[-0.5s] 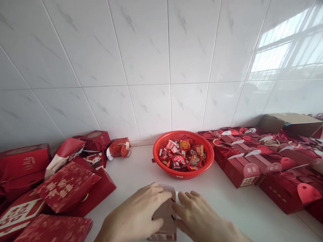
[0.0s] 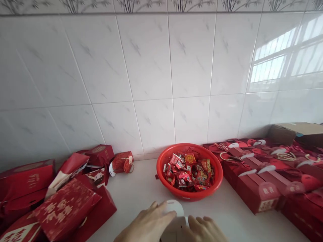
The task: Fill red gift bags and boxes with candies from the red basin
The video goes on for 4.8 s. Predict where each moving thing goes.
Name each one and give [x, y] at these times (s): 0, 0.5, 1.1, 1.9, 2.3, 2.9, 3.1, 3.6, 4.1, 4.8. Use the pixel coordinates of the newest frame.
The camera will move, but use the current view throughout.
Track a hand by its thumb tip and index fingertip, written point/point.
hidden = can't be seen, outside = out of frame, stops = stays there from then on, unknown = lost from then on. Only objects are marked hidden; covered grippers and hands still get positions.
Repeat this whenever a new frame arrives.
small red gift box with cream label: [175, 223] [185, 220] [181, 234] stops
left hand: outside/[176, 217] [179, 239]/[182, 211] [179, 182]/[184, 175] [183, 162]/[186, 157] [186, 177]/[192, 176] [190, 179]/[196, 175] [192, 177]/[194, 175] [193, 158]/[192, 164] [188, 155]/[188, 159] [185, 189]/[193, 185]

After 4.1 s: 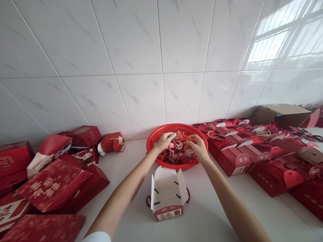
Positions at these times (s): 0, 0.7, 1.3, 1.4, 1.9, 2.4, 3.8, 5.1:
left hand: [176, 134]/[177, 138] [173, 164]/[180, 160] [173, 162]/[176, 161] [173, 161]/[174, 159] [177, 141]/[176, 139] [181, 139]/[178, 137] [175, 138]/[174, 133] [179, 142]/[179, 138]

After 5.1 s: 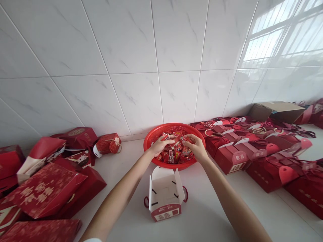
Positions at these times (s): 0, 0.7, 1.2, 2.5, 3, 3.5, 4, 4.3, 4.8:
handful of wrapped candies: hidden [185, 142] [184, 142] [196, 139] [196, 141] stops
left hand: [176, 141]/[177, 138] [179, 138]/[176, 136] [182, 134]/[186, 133] [188, 160]/[193, 156] [178, 139]/[182, 134] [183, 146]/[185, 139] [184, 158]/[189, 156] [184, 156]/[183, 157] [163, 165]/[170, 166]
right hand: [181, 140]/[183, 139] [184, 138]/[184, 137] [178, 142]/[180, 137] [195, 131]/[196, 132] [195, 131]/[197, 134] [194, 131]/[195, 134] [194, 132]/[194, 133] [194, 131]/[194, 133] [193, 132]/[193, 136]

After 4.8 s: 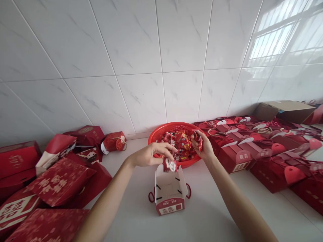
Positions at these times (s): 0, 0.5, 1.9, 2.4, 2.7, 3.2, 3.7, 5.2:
small red gift box with cream label: [170, 192] [170, 192] [174, 203] [169, 185] [168, 185] [168, 186] [167, 186] [172, 188]
handful of wrapped candies: [197, 141] [176, 161] [171, 204] hidden hidden hidden hidden hidden
red and white wrapped candy: [170, 165] [166, 192] hidden hidden hidden hidden hidden hidden
left hand: [167, 161]/[173, 162] [161, 176]/[165, 173] [162, 187]/[170, 182] [163, 192]/[172, 168] [165, 204]/[175, 173] [164, 184]/[169, 173] [163, 186]/[161, 174] [168, 171]/[173, 153]
right hand: [196, 130]/[196, 134] [172, 142]/[174, 147] [189, 191]/[182, 178] [177, 190]/[171, 188] [174, 200]/[172, 193] [186, 185]/[183, 181] [182, 192]/[180, 188] [173, 169]/[175, 171]

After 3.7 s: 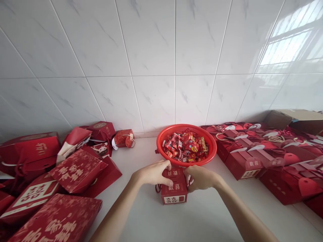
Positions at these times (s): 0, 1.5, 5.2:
small red gift box with cream label: [174, 186] [181, 186] hidden
red gift bag with gold floral print: [78, 169] [78, 169] [108, 157]
left hand: [172, 185]/[169, 173] [182, 169]/[184, 153] [120, 150]/[106, 138]
right hand: [189, 193]/[187, 189] [185, 168]/[186, 170] [207, 182]/[198, 175]

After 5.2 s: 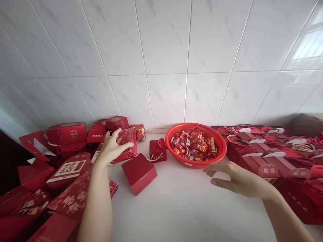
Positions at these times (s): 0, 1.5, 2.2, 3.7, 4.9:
red gift box with rounded flaps and rope handles: [157, 151] [196, 190] [192, 199] [190, 189] [192, 188]
red gift bag with gold floral print: [122, 146] [109, 160] stops
left hand: [132, 141]/[121, 130] [186, 169]/[198, 174] [183, 170]/[192, 182] [181, 190]/[182, 166] [201, 163]/[200, 145]
right hand: [211, 180]/[203, 173] [192, 186]/[196, 152] [209, 191]/[214, 197] [210, 173]/[212, 175] [215, 161]/[215, 165]

